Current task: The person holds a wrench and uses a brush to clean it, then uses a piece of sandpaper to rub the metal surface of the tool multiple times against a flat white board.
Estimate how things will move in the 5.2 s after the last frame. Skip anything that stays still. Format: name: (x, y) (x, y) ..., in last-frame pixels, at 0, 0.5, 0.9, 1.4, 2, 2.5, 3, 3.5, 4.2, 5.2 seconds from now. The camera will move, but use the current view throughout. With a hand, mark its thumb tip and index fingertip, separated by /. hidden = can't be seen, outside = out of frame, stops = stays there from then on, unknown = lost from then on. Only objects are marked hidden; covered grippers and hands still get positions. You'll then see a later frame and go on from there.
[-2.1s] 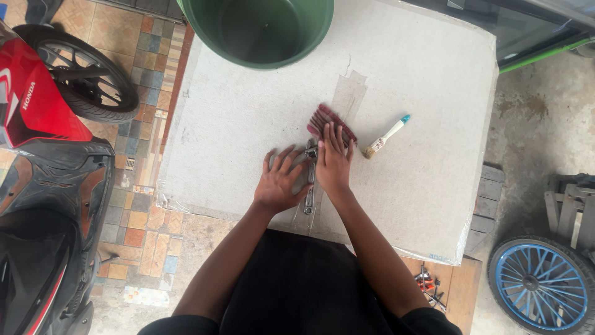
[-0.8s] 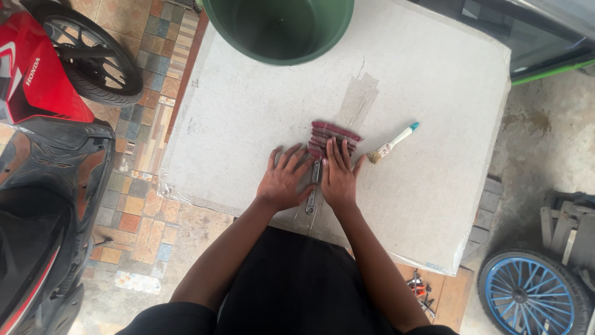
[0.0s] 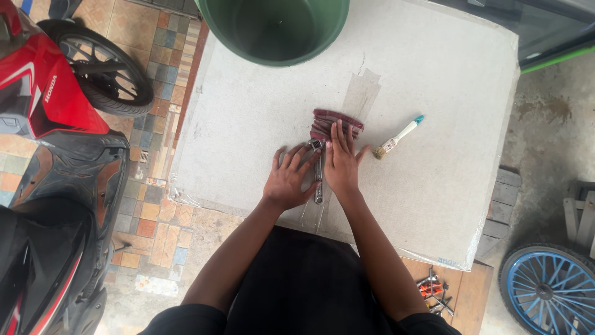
silver adjustable wrench: (318, 168) (318, 168) (319, 170) (322, 169) (331, 166) (334, 170) (338, 170) (337, 171) (334, 173) (332, 177)
maroon striped cloth: (336, 129) (342, 110) (342, 182) (315, 191) (317, 190) (322, 191) (322, 190) (321, 192) (323, 189) (304, 163)
left hand: (319, 185)/(318, 151) (322, 181)/(316, 139) (322, 176)/(314, 140) (318, 146)/(309, 140) (326, 151)/(313, 140) (335, 157)/(323, 144) (337, 154)/(331, 138) (335, 152)/(313, 123) (322, 161)/(314, 141) (304, 163)/(298, 149)
right hand: (328, 144)/(334, 125) (339, 123)/(343, 107) (351, 190)/(346, 179) (307, 200)/(322, 195) (310, 200)/(320, 188) (311, 196)/(323, 187) (311, 196)/(323, 190) (311, 196)/(323, 189) (311, 196)/(324, 188) (310, 192)/(330, 169)

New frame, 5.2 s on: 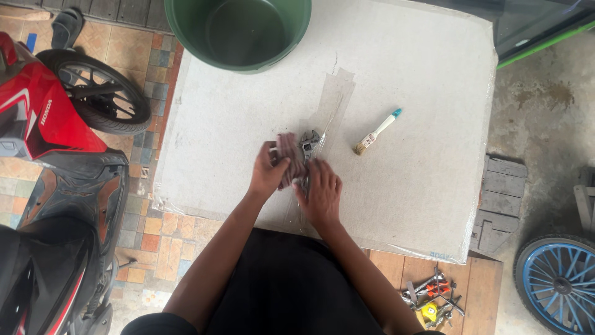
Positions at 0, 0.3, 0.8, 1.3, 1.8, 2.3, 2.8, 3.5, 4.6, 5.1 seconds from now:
silver adjustable wrench: (306, 165) (306, 170) (307, 169) (306, 168) (305, 169) (307, 170) (306, 169) (310, 159) (314, 150) (314, 150)
maroon striped cloth: (289, 158) (310, 142) (308, 127) (299, 128) (294, 131) (309, 130) (307, 133) (312, 115) (305, 118) (276, 213)
left hand: (289, 158)/(282, 146) (298, 145)/(295, 122) (303, 146)/(303, 123) (294, 155)/(304, 138) (287, 152)/(298, 140) (297, 142)/(310, 132) (298, 143)/(309, 137) (296, 142)/(308, 125) (294, 138)/(307, 123) (262, 230)/(276, 221)
right hand: (297, 187)/(314, 162) (295, 189)/(316, 163) (295, 188)/(315, 163) (294, 188)/(313, 162) (294, 187)/(313, 162) (294, 186)/(313, 162) (294, 186)/(317, 161) (298, 182)/(314, 156) (296, 186)/(320, 165) (308, 193)/(315, 171)

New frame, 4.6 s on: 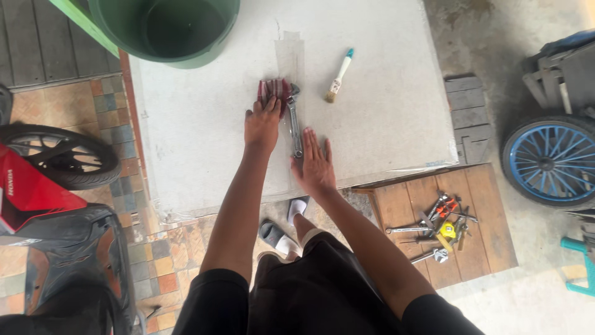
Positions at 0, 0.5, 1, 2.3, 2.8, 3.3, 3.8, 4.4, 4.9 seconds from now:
maroon striped cloth: (273, 96) (283, 189) (297, 145) (301, 102) (304, 141) (297, 107) (299, 146) (290, 102) (300, 147)
left hand: (271, 119)/(277, 100) (276, 210)/(286, 195) (301, 168)/(307, 151) (292, 135)/(294, 109) (299, 162)/(299, 144) (295, 130)/(295, 109) (297, 159)/(291, 144) (294, 128)/(290, 112) (300, 158)/(297, 155)
right hand: (291, 157)/(305, 129) (304, 160)/(302, 138) (312, 151)/(317, 139) (299, 132)/(296, 112) (307, 160)/(302, 154) (302, 122)/(298, 114) (308, 147)/(305, 140) (299, 114)/(298, 105) (305, 157)/(303, 150)

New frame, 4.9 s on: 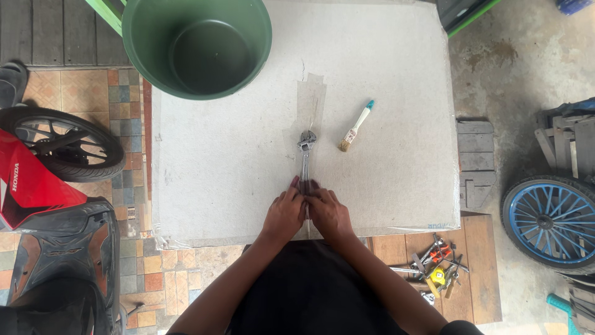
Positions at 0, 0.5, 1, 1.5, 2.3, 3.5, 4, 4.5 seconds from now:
maroon striped cloth: (305, 193) (304, 184) (307, 162) (308, 185) (309, 161) (310, 157) (302, 210) (259, 160)
left hand: (304, 204)/(301, 199) (307, 193)/(299, 171) (301, 167)/(303, 150) (304, 189)/(304, 175) (299, 170)/(304, 150) (300, 163)/(302, 151) (291, 215)/(293, 203) (246, 159)/(246, 150)
right hand: (309, 203)/(307, 196) (310, 190)/(312, 176) (315, 156)/(313, 148) (313, 177)/(311, 174) (316, 153)/(313, 148) (315, 152)/(316, 149) (306, 209)/(303, 202) (295, 177)/(309, 164)

